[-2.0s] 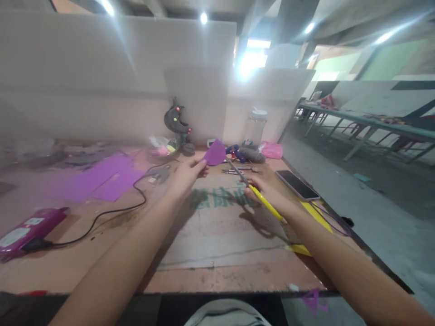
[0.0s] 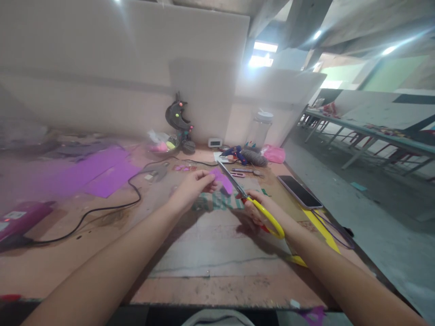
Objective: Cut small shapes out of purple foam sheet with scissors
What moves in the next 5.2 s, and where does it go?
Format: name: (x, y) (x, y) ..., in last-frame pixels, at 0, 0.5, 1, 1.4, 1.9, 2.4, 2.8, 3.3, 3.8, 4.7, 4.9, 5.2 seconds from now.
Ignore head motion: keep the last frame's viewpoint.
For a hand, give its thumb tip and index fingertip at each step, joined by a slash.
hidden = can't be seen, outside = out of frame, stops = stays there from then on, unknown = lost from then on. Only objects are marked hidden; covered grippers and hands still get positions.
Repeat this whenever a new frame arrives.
yellow and red handled scissors: (247, 198) (255, 198) (253, 198) (245, 208) stops
small purple foam piece: (223, 181) (233, 194) (228, 184) (220, 176) (220, 178) (220, 178) (219, 179) (222, 180) stops
left hand: (220, 176)/(215, 181) (233, 199)/(230, 204) (225, 184)/(222, 191) (216, 175)/(215, 181) (218, 176)/(218, 182) (221, 177)/(219, 181) (221, 176)/(219, 180) (223, 180)/(223, 183) stops
right hand: (240, 203)/(238, 201) (238, 206)/(242, 193) (244, 202)/(241, 195) (241, 220)/(234, 209) (243, 217)/(235, 210) (242, 214)/(234, 206) (242, 214)/(234, 208) (248, 217)/(232, 207) (246, 215)/(234, 208) stops

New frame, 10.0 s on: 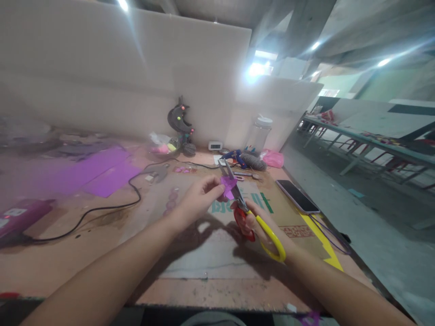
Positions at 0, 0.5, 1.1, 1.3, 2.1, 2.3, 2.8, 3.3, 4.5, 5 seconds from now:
left hand: (227, 186)/(221, 193) (222, 185)/(218, 191) (224, 185)/(221, 191) (223, 185)/(219, 192) (218, 182)/(217, 187) stops

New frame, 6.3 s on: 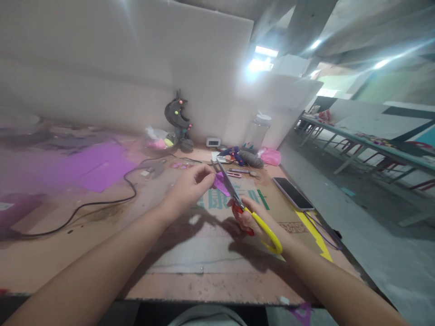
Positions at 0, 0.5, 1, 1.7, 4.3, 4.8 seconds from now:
yellow and red handled scissors: (241, 206) (241, 205) (241, 206) (241, 207) hidden (249, 179)
small purple foam piece: (222, 183) (219, 179) (220, 179) (220, 179) (226, 151) (225, 152)
left hand: (216, 175)/(214, 181) (225, 179)/(223, 184) (227, 182)/(227, 183) (226, 181)/(226, 184) (227, 151)/(223, 160) (226, 152)/(220, 161)

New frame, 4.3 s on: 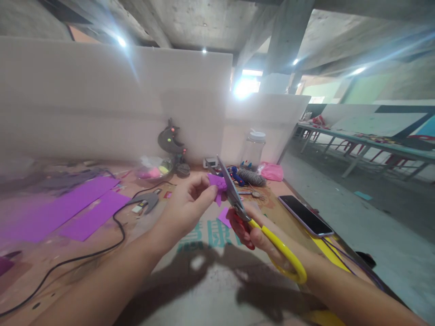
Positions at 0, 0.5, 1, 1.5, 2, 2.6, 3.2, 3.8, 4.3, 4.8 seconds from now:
small purple foam piece: (217, 186) (216, 187) (215, 188) (215, 188) (215, 188) (223, 191) (226, 192) (226, 192) (218, 192) (218, 184)
left hand: (218, 186)/(215, 197) (217, 187)/(211, 198) (214, 189)/(211, 199) (215, 188)/(210, 198) (214, 188)/(209, 198) (220, 186)/(216, 194) (224, 191)/(216, 199) (223, 193)/(217, 201) (219, 186)/(211, 196) (227, 192)/(225, 196)

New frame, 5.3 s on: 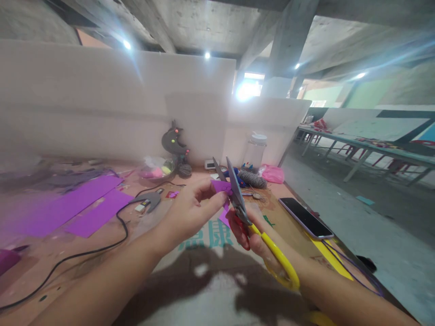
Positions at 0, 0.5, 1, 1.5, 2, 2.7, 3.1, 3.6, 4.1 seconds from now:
left hand: (229, 193)/(232, 197) (226, 193)/(228, 200) (222, 191)/(220, 199) (219, 184)/(212, 197) (224, 186)/(220, 192) (229, 191)/(219, 199) (230, 190)/(218, 199) (224, 186)/(216, 195) (220, 184)/(214, 192)
right hand: (252, 241)/(231, 225) (254, 238)/(232, 229) (251, 236)/(232, 229) (247, 237)/(231, 229) (247, 234)/(231, 223) (248, 236)/(227, 220) (247, 234)/(230, 226) (246, 234)/(230, 226) (244, 233)/(231, 224)

